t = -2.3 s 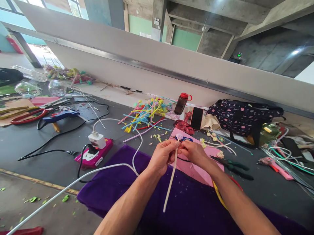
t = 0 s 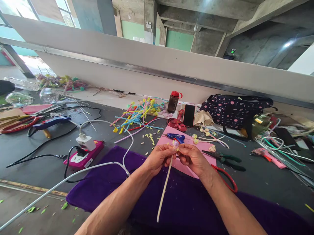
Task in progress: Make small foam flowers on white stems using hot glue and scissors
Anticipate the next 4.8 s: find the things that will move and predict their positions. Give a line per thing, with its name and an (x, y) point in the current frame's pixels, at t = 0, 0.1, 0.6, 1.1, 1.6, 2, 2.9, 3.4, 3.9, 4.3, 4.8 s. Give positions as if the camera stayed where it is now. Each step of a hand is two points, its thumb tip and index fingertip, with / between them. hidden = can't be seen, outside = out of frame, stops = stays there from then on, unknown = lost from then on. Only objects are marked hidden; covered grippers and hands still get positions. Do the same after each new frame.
small flower on a white stem: (167, 179) (167, 179) (166, 178) (164, 179) (164, 177) (165, 176) (171, 168) (173, 169) (172, 170) stops
blue hot glue gun with red trigger: (177, 138) (177, 138) (177, 138) (178, 137) (182, 133) (194, 126) (198, 140) (197, 151) (192, 153) stops
left hand: (177, 148)/(176, 154) (177, 148)/(176, 155) (176, 147)/(174, 154) (174, 147)/(172, 154) (171, 146)/(170, 151) (170, 144)/(169, 152) (167, 140)/(167, 146) (169, 141)/(170, 146) stops
right hand: (180, 150)/(178, 151) (180, 150)/(179, 151) (186, 143)/(183, 147) (179, 146)/(183, 147) (188, 141)/(188, 139) (193, 141)/(196, 133) (192, 152)/(187, 151) (197, 164)/(189, 160) (192, 165)/(187, 163) (191, 164)/(187, 162) (190, 163)/(186, 159)

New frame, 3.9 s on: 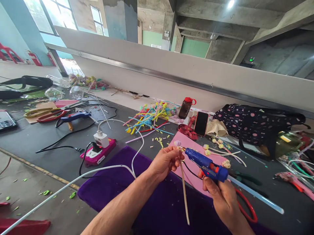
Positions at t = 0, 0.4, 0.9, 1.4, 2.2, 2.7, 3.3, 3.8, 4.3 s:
small flower on a white stem: (184, 181) (183, 181) (183, 182) (181, 182) (180, 182) (177, 190) (178, 193) (179, 194) (176, 195)
blue hot glue gun with red trigger: (207, 166) (207, 164) (205, 164) (205, 163) (205, 164) (202, 152) (192, 156) stops
left hand: (182, 149)/(183, 153) (184, 150)/(183, 155) (184, 150)/(184, 156) (184, 151)/(184, 157) (183, 150)/(183, 157) (185, 154)/(184, 163) (193, 165)/(191, 172) (196, 167)/(192, 175) (195, 169)/(193, 178)
right hand: (206, 180)/(199, 177) (206, 179)/(200, 175) (204, 177)/(199, 172) (205, 177)/(200, 174) (206, 178)/(201, 177) (204, 159)/(200, 162) (202, 167)/(199, 163) (198, 171)/(197, 175) (202, 172)/(199, 171)

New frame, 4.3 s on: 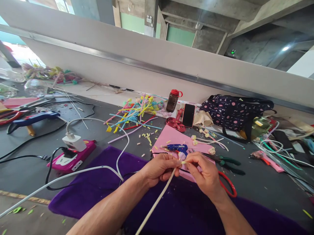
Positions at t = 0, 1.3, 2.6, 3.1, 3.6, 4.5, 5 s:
small flower on a white stem: (163, 191) (152, 195) (157, 189) (160, 190) (161, 192) (163, 193) (179, 189)
left hand: (182, 162)/(180, 171) (183, 173)/(182, 180) (182, 162)/(183, 170) (184, 167)/(184, 177) (185, 166)/(184, 176) (185, 169)/(184, 178) (178, 156)/(182, 161)
right hand: (189, 164)/(186, 164) (190, 167)/(187, 170) (198, 157)/(191, 153) (191, 179)/(185, 158) (191, 178)/(186, 158) (191, 176)/(187, 161) (182, 167)/(181, 173)

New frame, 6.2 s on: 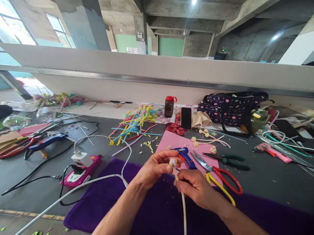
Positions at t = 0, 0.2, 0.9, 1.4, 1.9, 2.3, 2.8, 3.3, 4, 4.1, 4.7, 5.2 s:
small flower on a white stem: (183, 195) (183, 195) (185, 192) (182, 191) (177, 187) (176, 189) (174, 190) (174, 189) (180, 180) (181, 182) (185, 183) (183, 182)
scissors with red and yellow handles: (210, 171) (210, 171) (210, 171) (210, 171) (210, 171) (211, 173) (213, 173) (236, 171) (194, 160) (194, 160) (186, 166) (188, 165)
left hand: (173, 170)/(177, 154) (173, 170)/(177, 157) (179, 171)/(182, 165) (179, 166)/(179, 170) (172, 155)/(171, 161) (173, 156)/(172, 162) (170, 156)/(172, 160) (171, 156)/(173, 159) (172, 155)/(174, 160) (172, 157)/(175, 160) (177, 160)/(179, 164) (176, 158)/(177, 163)
right hand: (176, 183)/(181, 192) (176, 183)/(180, 192) (179, 178)/(177, 186) (177, 176)/(175, 184) (176, 181)/(176, 187) (215, 177)/(212, 170) (220, 181)/(219, 167) (243, 186)/(240, 165) (188, 166)/(188, 148) (188, 169)/(188, 151) (182, 176)/(183, 158) (183, 173)/(185, 155)

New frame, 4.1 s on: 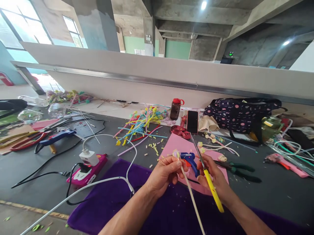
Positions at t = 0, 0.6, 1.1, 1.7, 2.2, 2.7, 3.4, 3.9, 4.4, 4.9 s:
small flower on a white stem: (190, 190) (195, 192) (193, 190) (174, 196) (178, 198) (194, 196) stops
scissors with red and yellow handles: (205, 168) (196, 173) (198, 172) (215, 165) (213, 170) (198, 171) (196, 172) stops
left hand: (182, 162)/(184, 166) (187, 166)/(188, 170) (186, 163)/(186, 169) (188, 168)/(192, 177) (192, 172)/(195, 182) (186, 164)/(188, 171) (188, 166)/(190, 170) stops
right hand: (197, 176)/(197, 157) (190, 183)/(192, 163) (192, 180)/(194, 161) (203, 174)/(203, 155) (201, 180)/(201, 158) (193, 180)/(196, 160) (194, 179)/(192, 161) stops

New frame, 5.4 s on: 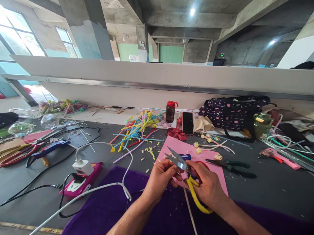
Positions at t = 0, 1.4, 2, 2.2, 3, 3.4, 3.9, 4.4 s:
small flower on a white stem: (186, 196) (185, 190) (184, 191) (182, 197) (176, 210) (180, 207) (189, 192) (190, 191)
scissors with red and yellow handles: (189, 172) (194, 171) (193, 171) (203, 165) (205, 170) (206, 170) (192, 175) (189, 173)
left hand: (182, 166)/(182, 171) (175, 163)/(180, 167) (176, 164)/(178, 167) (181, 169)/(183, 173) (189, 185)/(191, 191) (189, 181)/(190, 187) (179, 168)/(181, 171) (178, 166)/(179, 169)
right hand: (187, 180)/(186, 163) (189, 179)/(189, 161) (188, 177)/(188, 161) (193, 172)/(194, 158) (194, 179)/(194, 160) (195, 176)/(196, 159) (191, 181)/(188, 162) (191, 180)/(187, 160)

